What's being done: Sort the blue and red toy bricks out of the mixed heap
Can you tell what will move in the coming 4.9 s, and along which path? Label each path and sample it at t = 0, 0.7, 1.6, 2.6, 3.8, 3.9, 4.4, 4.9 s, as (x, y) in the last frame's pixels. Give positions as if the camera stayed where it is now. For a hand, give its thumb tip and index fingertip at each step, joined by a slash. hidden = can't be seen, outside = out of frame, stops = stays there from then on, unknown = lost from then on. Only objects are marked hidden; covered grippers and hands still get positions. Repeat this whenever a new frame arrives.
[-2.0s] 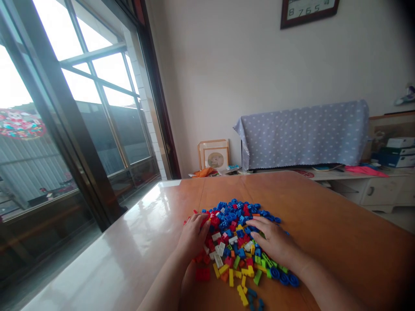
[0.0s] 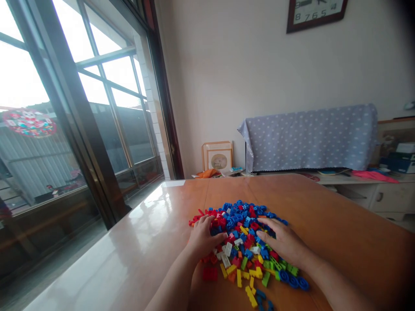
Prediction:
long blue toy brick: hidden hidden hidden hidden (250, 229) (251, 224) (301, 215) (302, 220)
right hand: (261, 231)/(258, 219) (272, 221)/(267, 214) (273, 220)/(266, 215) (266, 230)/(264, 226) (250, 236)/(247, 230) (254, 230)/(251, 226) (305, 214)/(305, 214) (312, 224)/(313, 222)

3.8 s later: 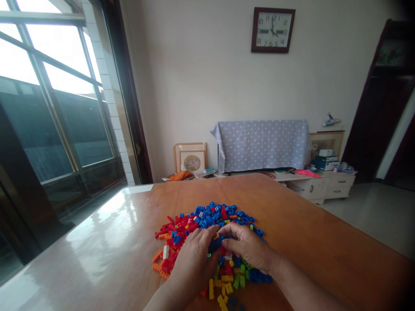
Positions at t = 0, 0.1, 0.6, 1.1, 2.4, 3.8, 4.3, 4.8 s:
long blue toy brick: (222, 237) (223, 230) (265, 212) (266, 216) (267, 220) stops
left hand: (216, 251)/(219, 229) (214, 248)/(217, 229) (205, 238)/(206, 232) (202, 237)/(202, 232) (222, 261)/(217, 231) (216, 252)/(214, 234) (232, 277)/(229, 240) (232, 274)/(231, 243)
right hand: (223, 242)/(220, 236) (226, 236)/(224, 230) (268, 211)/(268, 210) (273, 218)/(273, 217) (232, 229)/(229, 222) (230, 225)/(225, 226) (249, 216)/(246, 214) (240, 229)/(240, 231)

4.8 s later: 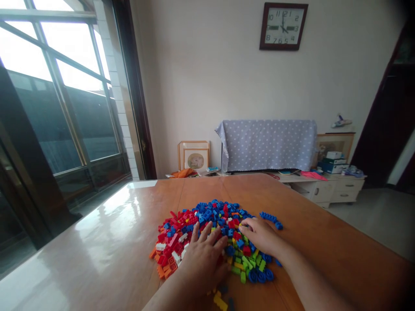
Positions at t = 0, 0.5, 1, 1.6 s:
left hand: (233, 269)/(232, 240) (226, 256)/(224, 226) (234, 264)/(232, 233) outside/(244, 246)
right hand: (241, 227)/(242, 229) (245, 213)/(240, 211) (263, 202)/(258, 202) (252, 239)/(248, 223)

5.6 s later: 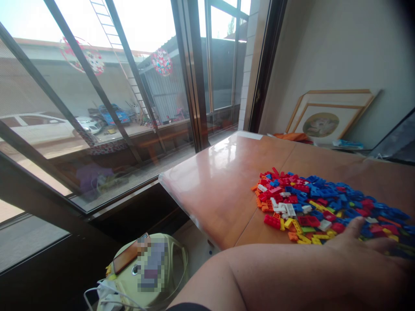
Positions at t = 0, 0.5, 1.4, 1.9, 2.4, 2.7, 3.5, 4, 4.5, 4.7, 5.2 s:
heap of mixed toy bricks: hidden (326, 209) (338, 216) (334, 217) (329, 208) (317, 203) (307, 202) (301, 200) (304, 203) (309, 203) (308, 207)

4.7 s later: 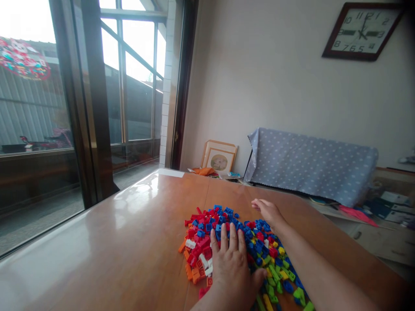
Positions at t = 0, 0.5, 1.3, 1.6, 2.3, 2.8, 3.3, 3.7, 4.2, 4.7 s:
left hand: (258, 267)/(244, 231) (258, 264)/(244, 232) (258, 261)/(238, 224) (254, 257)/(236, 221) (252, 254)/(236, 235) (232, 244)/(225, 227) (256, 268)/(249, 239) (252, 257)/(245, 241) (272, 291)/(265, 253) (272, 282)/(260, 246)
right hand: (255, 199)/(251, 203) (250, 218)/(252, 224) (227, 208)/(226, 219) (229, 207)/(221, 213) (268, 220)/(257, 223) (282, 247)/(275, 251) (265, 271)/(258, 250) (322, 246)/(310, 239) (299, 256)/(297, 261) (297, 247)/(288, 240)

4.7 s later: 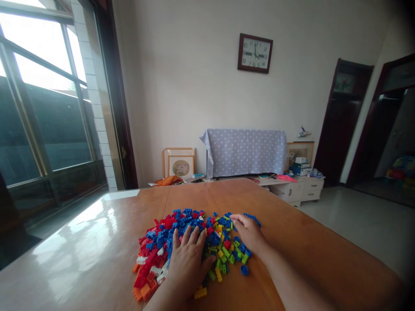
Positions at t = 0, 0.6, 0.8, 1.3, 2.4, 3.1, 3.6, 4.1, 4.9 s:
small blue toy brick: (232, 219) (246, 215) (250, 213) hidden (259, 224) stops
left hand: (216, 256)/(208, 232) (215, 253)/(210, 232) (215, 253)/(209, 232) (214, 251)/(208, 231) (195, 239)/(195, 228) (193, 232)/(193, 224) (158, 221)/(159, 219) (168, 227)/(163, 234) (189, 243)/(184, 241)
right hand: (234, 220)/(230, 217) (248, 216)/(244, 212) (253, 217)/(250, 213) (243, 216)/(237, 211) (221, 238)/(214, 229) (240, 216)/(237, 214) (214, 256)/(207, 244) (186, 290)/(178, 261) (198, 228)/(193, 225)

